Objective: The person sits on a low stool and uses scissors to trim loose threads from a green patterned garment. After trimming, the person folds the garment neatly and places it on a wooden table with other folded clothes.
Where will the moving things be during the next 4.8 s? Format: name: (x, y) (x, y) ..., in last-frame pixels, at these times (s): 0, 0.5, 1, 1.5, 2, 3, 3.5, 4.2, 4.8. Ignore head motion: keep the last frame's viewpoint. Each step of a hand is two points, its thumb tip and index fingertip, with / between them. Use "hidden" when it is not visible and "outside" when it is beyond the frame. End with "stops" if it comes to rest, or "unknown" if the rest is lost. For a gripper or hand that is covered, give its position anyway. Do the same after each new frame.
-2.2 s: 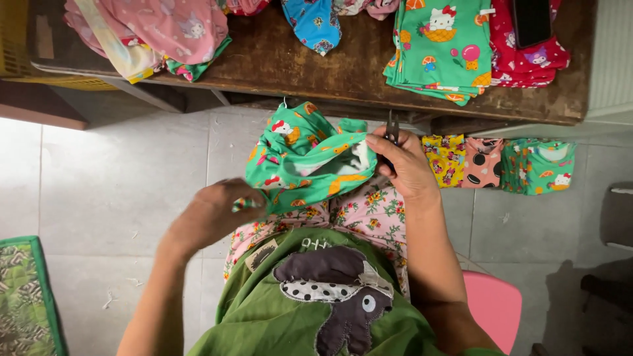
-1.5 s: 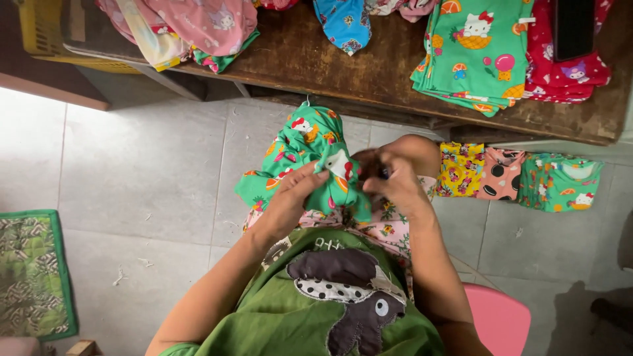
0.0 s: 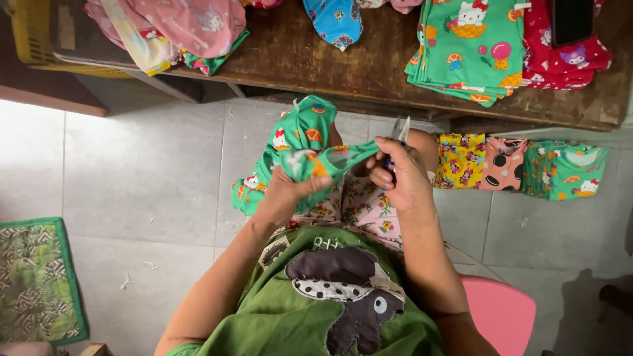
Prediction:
dark thread snips: (396, 143) (400, 165) (383, 175) (404, 175) (376, 184) (364, 185) (366, 185) (370, 187) (372, 190)
left hand: (337, 179)/(329, 157) (317, 152)/(325, 163) (333, 164)/(331, 168) (313, 159)/(314, 169) (341, 166)/(332, 162) (340, 157)/(333, 157) (342, 169)/(333, 155) (340, 174)/(335, 161) (350, 173)/(347, 166)
right hand: (377, 139)/(379, 157) (366, 166)/(367, 155) (343, 174)/(351, 166) (372, 174)/(366, 176) (341, 178)/(347, 167) (356, 188)/(352, 177) (351, 189)/(352, 183) (352, 192)/(353, 187) (362, 195)/(361, 187)

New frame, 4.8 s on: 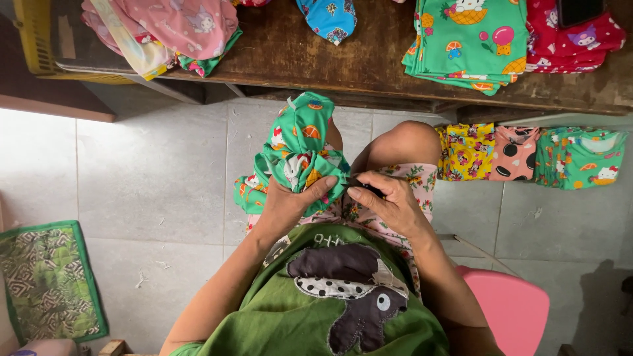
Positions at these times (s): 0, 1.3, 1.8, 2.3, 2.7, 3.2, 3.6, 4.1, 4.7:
green Hello Kitty print shirt: (295, 155) (304, 155) (298, 159) (281, 162) (282, 159) (284, 157) (288, 156) stops
dark thread snips: (364, 186) (382, 187) (391, 174) (362, 200) (364, 206) (352, 197) (353, 198) stops
left hand: (337, 170)/(334, 164) (342, 198)/(335, 188) (325, 208)/(314, 182) (320, 182)/(324, 195) (317, 191)/(317, 194) (319, 193)/(319, 189) (320, 198)/(320, 196) (323, 199)/(323, 197) (323, 202)/(320, 204)
right hand: (353, 192)/(354, 183) (355, 187)/(361, 177) (358, 176)/(372, 176) (336, 192)/(347, 189) (340, 207)/(342, 185) (337, 203)/(345, 181) (340, 205)/(347, 185) (340, 207)/(347, 188) (342, 202)/(347, 193)

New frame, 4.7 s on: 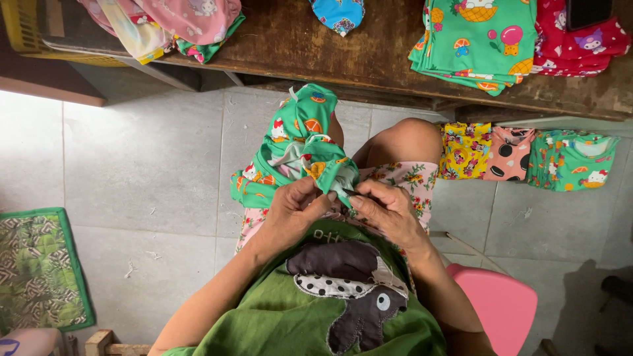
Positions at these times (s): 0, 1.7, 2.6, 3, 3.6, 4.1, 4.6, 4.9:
green Hello Kitty print shirt: (297, 151) (422, 250) (379, 169) (381, 163) (374, 156) (371, 156) (358, 155) (357, 156)
dark thread snips: (364, 196) hidden (482, 201) (471, 225) (459, 211) (461, 153) (450, 210) (476, 215)
left hand: (329, 198)/(325, 201) (267, 149)/(277, 152) (308, 218)/(315, 210) (353, 195)/(350, 193) (399, 180)/(401, 166) (372, 215)/(377, 210) (417, 178)/(423, 160) (431, 167)/(428, 161)
right hand: (348, 199)/(353, 190) outside (449, 202)/(459, 200) (436, 228)/(445, 212) (435, 207)/(430, 206) (434, 157)/(443, 155) (422, 223)/(434, 214) (438, 219)/(453, 214)

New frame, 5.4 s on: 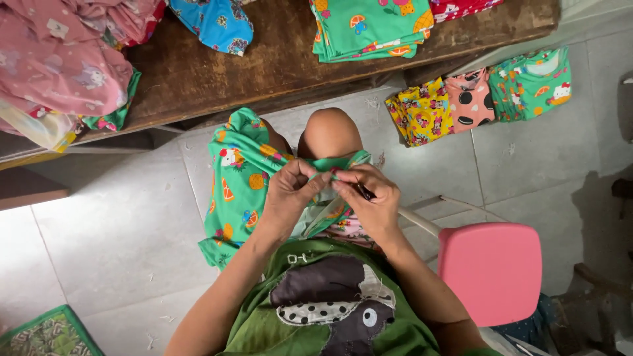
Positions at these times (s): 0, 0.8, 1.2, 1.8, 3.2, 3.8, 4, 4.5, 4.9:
green Hello Kitty print shirt: (259, 186) (253, 186) (256, 187) (276, 190) (257, 91) (278, 189) (273, 186) (284, 181) (284, 183)
dark thread snips: (363, 191) (361, 192) (352, 187) (351, 210) (546, 68) (332, 97) (284, 56) stops
left hand: (330, 174)/(319, 179) (314, 168)/(304, 175) (320, 172)/(310, 178) (274, 153)/(275, 130) unknown
right hand: (331, 183)/(338, 173) (342, 197)/(350, 186) (339, 189)/(341, 189) (323, 219)/(322, 201) (509, 95)/(518, 121) (306, 114)/(303, 85) (267, 76)/(266, 45) (375, 146)/(375, 149) (385, 169)/(393, 166)

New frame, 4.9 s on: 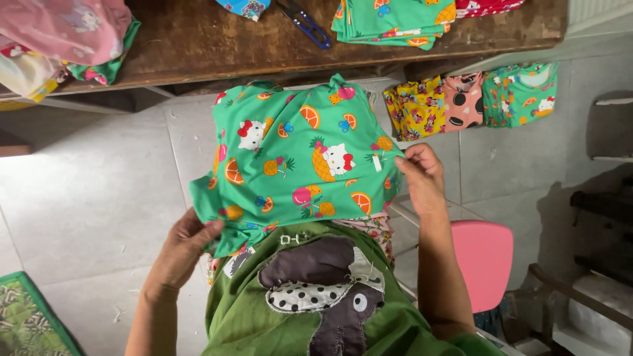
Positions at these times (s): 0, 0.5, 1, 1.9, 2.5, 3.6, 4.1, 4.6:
green Hello Kitty print shirt: (297, 163) (305, 118) (311, 55) (269, 225) (303, 184) (301, 173) (315, 119) (289, 142)
left hand: (228, 225)/(228, 208) (38, 171)/(31, 121) outside (179, 317)/(201, 303) (194, 134)/(192, 132) (156, 135)/(167, 143) (101, 85)/(70, 47) (192, 213)/(206, 201)
right hand: (397, 160)/(405, 158) (572, 90)/(597, 41) outside (421, 261)/(403, 246) (415, 109)/(416, 105) (396, 120)/(397, 114) (595, 98)/(593, 37) (431, 197)/(424, 194)

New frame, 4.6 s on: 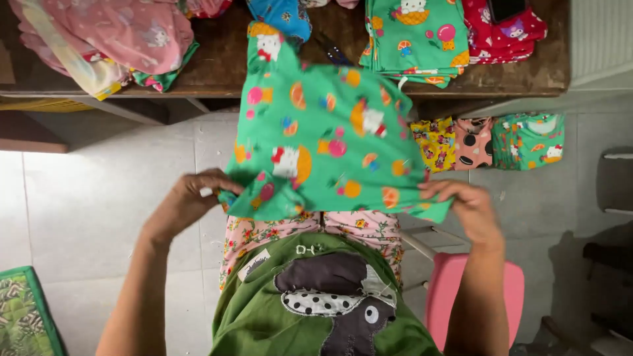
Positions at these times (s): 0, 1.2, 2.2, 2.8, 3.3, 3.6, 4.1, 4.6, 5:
green Hello Kitty print shirt: (321, 143) (341, 172) (321, 220) stops
folded green Hello Kitty print shorts: (415, 32) (415, 32) (424, 4) outside (390, 57) (389, 120) (333, 168) (334, 173) (333, 174)
left hand: (226, 201)/(241, 190) (198, 249)/(211, 257) (381, 149)/(376, 145) (417, 55)/(430, 85) (418, 67)/(396, 69) (394, 148)/(400, 86) (275, 151)/(276, 143) (275, 168)/(269, 152) (285, 188)/(268, 160)
right hand: (445, 207)/(439, 204) (482, 243)/(471, 235) (466, 43)/(475, 47) (486, 11)/(494, 20) (369, 135)/(363, 126) (419, 134)/(385, 120) (388, 155)/(391, 146) (395, 168)/(399, 165) (390, 186)/(406, 180)

